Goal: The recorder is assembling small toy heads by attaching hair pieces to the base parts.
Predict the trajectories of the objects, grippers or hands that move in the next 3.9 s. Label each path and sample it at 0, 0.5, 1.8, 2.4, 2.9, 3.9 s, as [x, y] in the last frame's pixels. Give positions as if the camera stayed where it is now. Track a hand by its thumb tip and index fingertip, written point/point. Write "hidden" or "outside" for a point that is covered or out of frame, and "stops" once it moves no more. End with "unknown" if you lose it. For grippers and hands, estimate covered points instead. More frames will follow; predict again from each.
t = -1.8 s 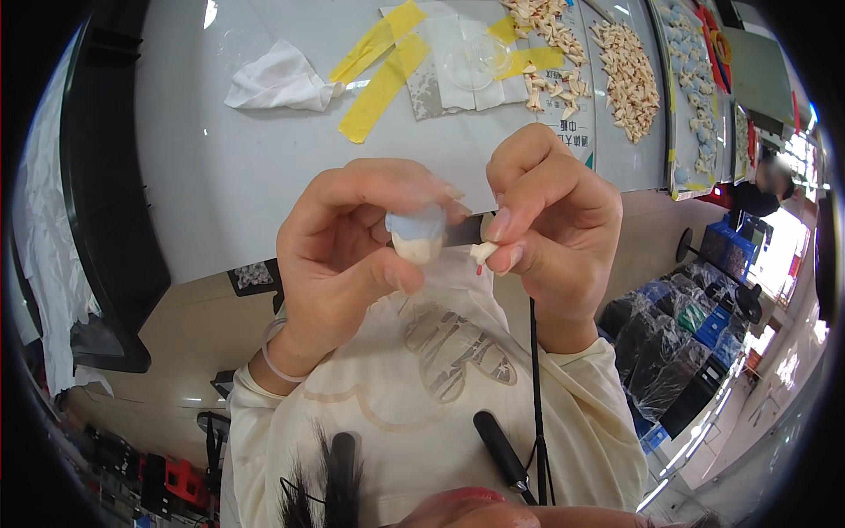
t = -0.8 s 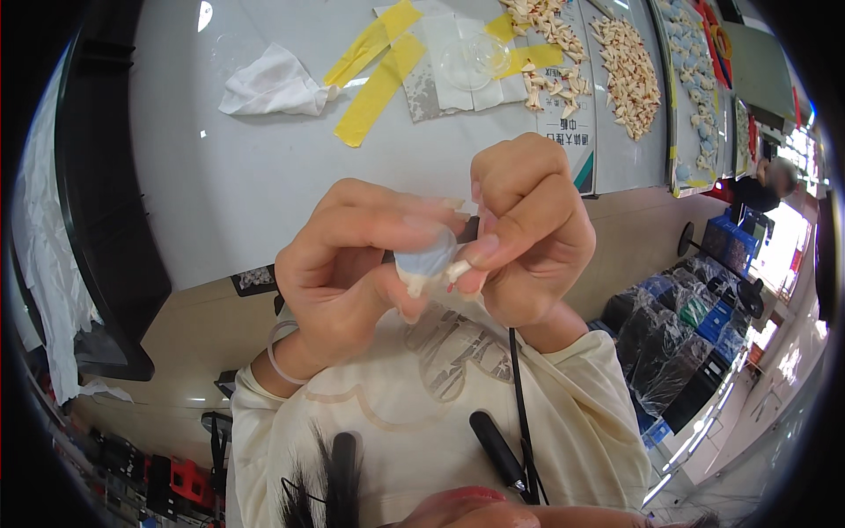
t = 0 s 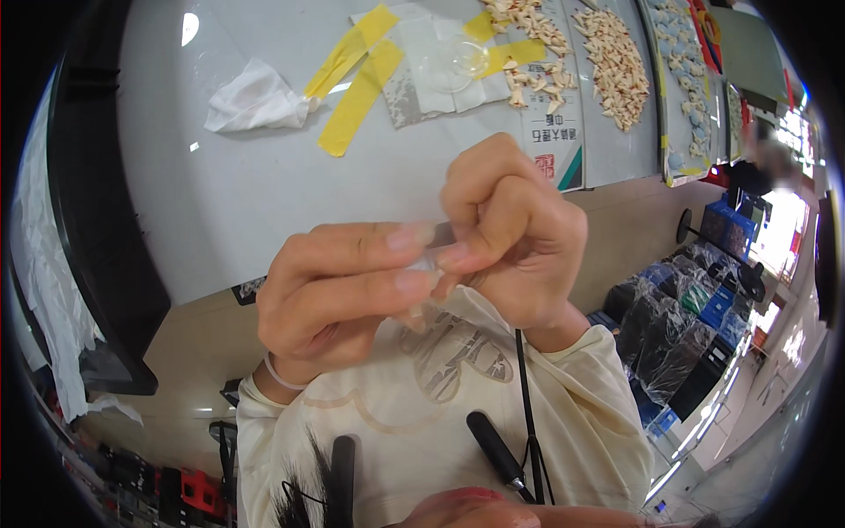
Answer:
toy head with blue hair: [421, 275] [344, 198] [337, 188] [331, 180] [329, 177] [389, 214]
small cream hair piece: [437, 265] [363, 197] [316, 198] [300, 179] [299, 174] hidden
small cream hair piece: hidden hidden [580, 23] [523, 49] [462, 52] [428, 223]
left hand: [401, 268]/[415, 271] [369, 249]/[325, 172] [369, 232]/[325, 162] [341, 233]/[324, 143] [343, 242]/[322, 154] [406, 266]/[377, 168]
right hand: [424, 263]/[467, 257] [582, 75]/[576, 58] [605, 39]/[601, 21] [542, 50]/[540, 25] [491, 45]/[492, 31] [449, 224]/[453, 188]

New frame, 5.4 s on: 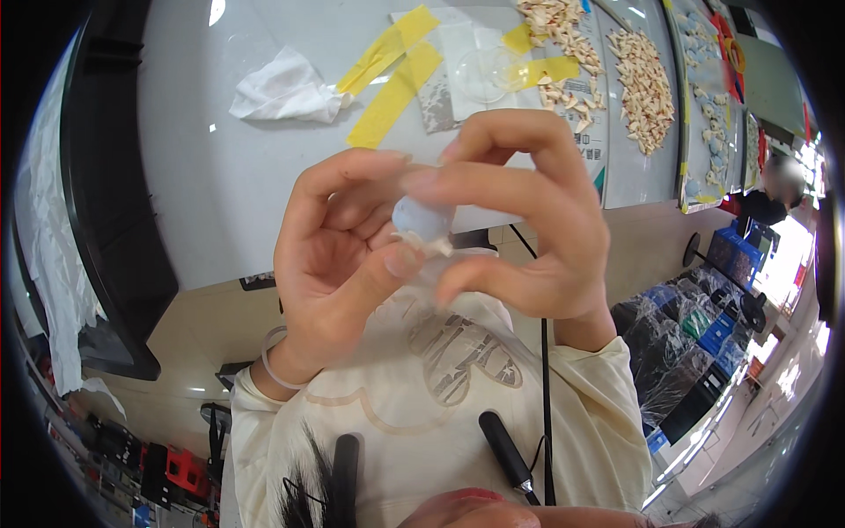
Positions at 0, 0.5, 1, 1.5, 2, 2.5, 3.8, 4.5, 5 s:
toy head with blue hair: [422, 222] [733, 154] [718, 130] hidden hidden hidden hidden hidden hidden
toy head with blue hair: hidden hidden hidden hidden hidden [119, 278] [386, 200] [385, 178] [431, 211]
small cream hair piece: hidden hidden hidden hidden hidden hidden [599, 80] [515, 80] [483, 224]
right hand: [432, 279]/[431, 191] [728, 148]/[729, 133] [704, 122]/[706, 108] [656, 98]/[658, 86] [676, 96]/[675, 85] [694, 96]/[690, 87] [610, 83]/[617, 61] [529, 69]/[535, 49] [470, 247]/[504, 198]

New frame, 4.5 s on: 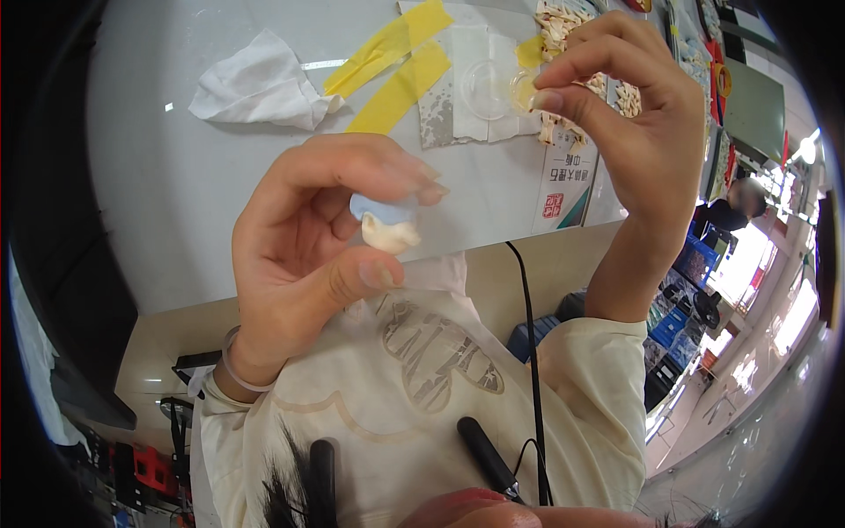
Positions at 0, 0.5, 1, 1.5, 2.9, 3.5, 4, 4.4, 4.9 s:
toy head with blue hair: [387, 222] [437, 260] [441, 312] [425, 293] [286, 302] [265, 311] [270, 302] [265, 312] [333, 285]
small cream hair piece: [531, 100] [490, 274] [471, 307] [449, 281] hidden hidden [296, 301] [291, 311] [369, 279]
small white wiping tissue: [260, 87] [260, 87] [260, 87] [260, 87] [325, 357] [292, 343] [260, 142] [254, 139] [254, 139]
left hand: [416, 305]/[380, 175] [427, 328]/[429, 208] [434, 342]/[438, 274] [418, 322]/[416, 253] [304, 332]/[271, 256] [292, 387]/[249, 243] [319, 349]/[239, 266] [284, 379]/[221, 271] [345, 348]/[289, 228]
right hand: [546, 90]/[561, 72] [475, 298]/[515, 246] [450, 310]/[495, 287] [448, 288]/[486, 265] [363, 318]/[332, 319] [339, 323]/[298, 330] [365, 191]/[293, 124] [609, 147]/[621, 137] [572, 115]/[571, 97]

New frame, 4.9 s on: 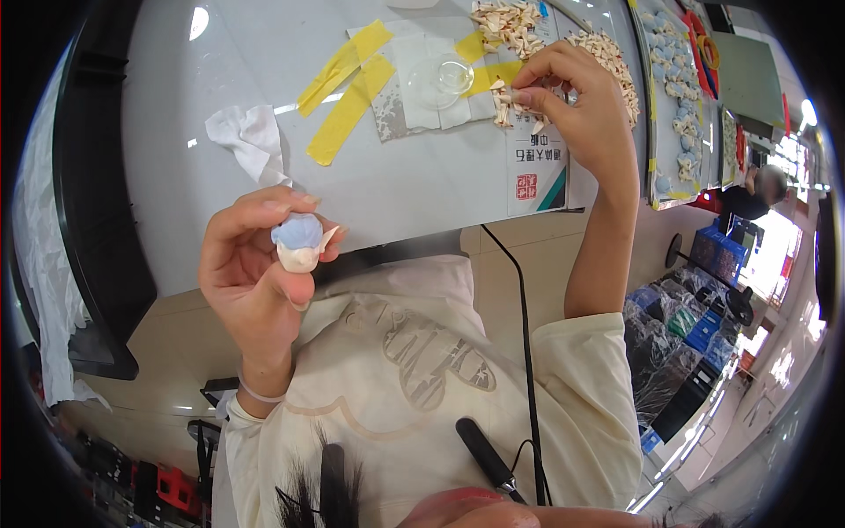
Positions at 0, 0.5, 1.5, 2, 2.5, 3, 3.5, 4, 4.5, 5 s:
toy head with blue hair: [298, 242] [320, 210] [321, 200] [353, 223] [384, 274] [386, 290] [392, 278] [391, 255] [474, 220] [689, 142]
small cream hair piece: [511, 95] [554, 93] [452, 74] [409, 231] [407, 264] [411, 285] [415, 270] hidden hidden hidden
left hand: [301, 289]/[270, 202] [312, 246]/[302, 164] [310, 233]/[323, 157] [336, 254]/[343, 173] [398, 307]/[372, 243] [390, 334]/[379, 251] [399, 325]/[381, 245] [361, 281]/[362, 178] [386, 269]/[384, 177] [277, 253]/[287, 199]
right hand: [532, 99]/[528, 82] [559, 102]/[560, 75] [468, 67]/[474, 49] [416, 250]/[432, 196] [399, 276]/[424, 247] [401, 300]/[428, 253] [410, 278]/[437, 240] [395, 284]/[398, 215] [487, 237]/[482, 197] [700, 148]/[699, 131]

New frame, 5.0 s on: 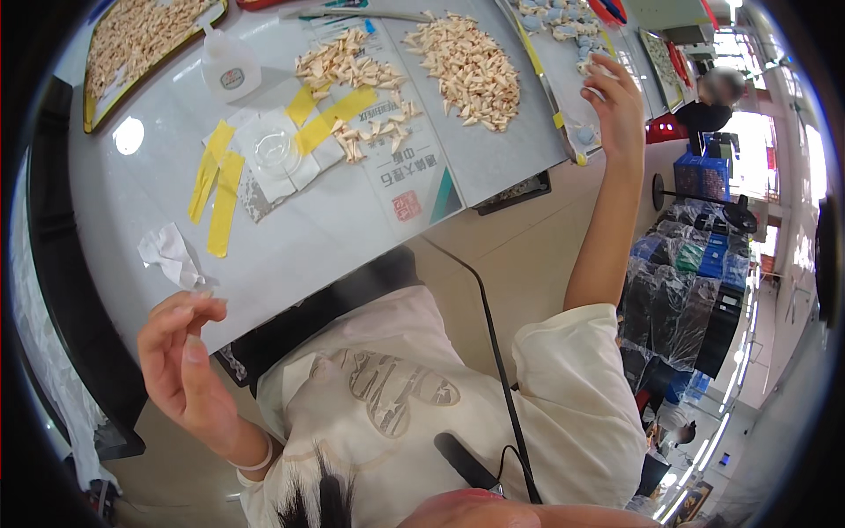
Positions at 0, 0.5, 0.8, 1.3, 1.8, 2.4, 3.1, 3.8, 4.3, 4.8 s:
small cream hair piece: hidden hidden hidden hidden [383, 83] [400, 51] [411, 42] [420, 50] [434, 47] [426, 55]
handful of blue-haired toy heads: hidden hidden hidden hidden [120, 414] [120, 414] [131, 393] [134, 388] [96, 394] [129, 368]
left hand: [190, 346]/[182, 308] [116, 444]/[103, 423] unknown
right hand: [607, 72]/[600, 55] [581, 13]/[590, 3] [566, 34]/[567, 17] [390, 81]/[380, 52] [394, 79]/[395, 66] [409, 50]/[402, 42] [422, 44]/[419, 39] [431, 49]/[426, 45] [440, 47]/[435, 42] [437, 54]/[433, 49]

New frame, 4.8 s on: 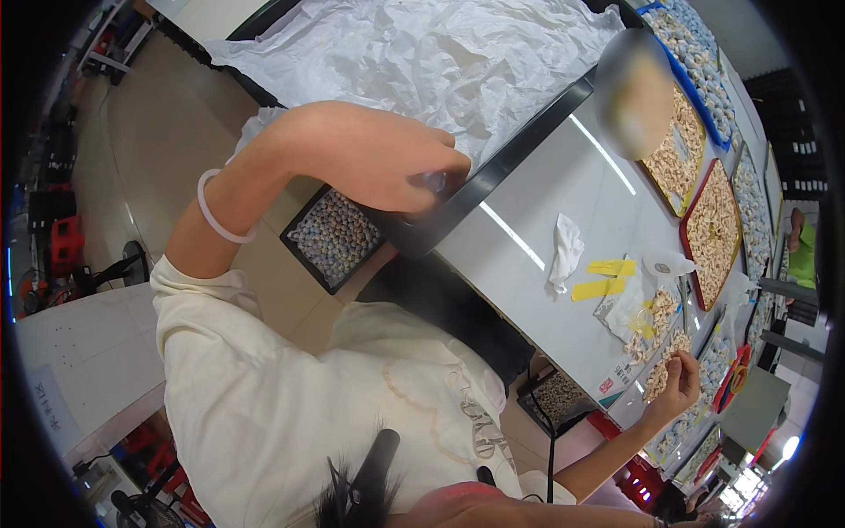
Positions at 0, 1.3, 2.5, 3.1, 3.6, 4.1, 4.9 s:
small cream hair piece: [675, 354] [676, 361] [661, 388] [645, 412] [656, 386] [645, 341] hidden
handful of blue-haired toy heads: [429, 181] [407, 161] [630, 201] [590, 174] stops
large white paper sheet: [436, 66] [436, 66] [436, 66] [436, 66] [428, 41] [174, 4] [223, 106]
left hand: [423, 190]/[438, 171] [392, 210]/[410, 182] [616, 222]/[629, 215] [653, 154]/[668, 128] [394, 137]/[435, 109] unknown
right hand: [677, 359]/[679, 355] [679, 364]/[679, 360] [664, 390]/[673, 385] [646, 410]/[655, 411] [654, 388]/[664, 390] [646, 344]/[661, 342] [402, 200]/[382, 202]

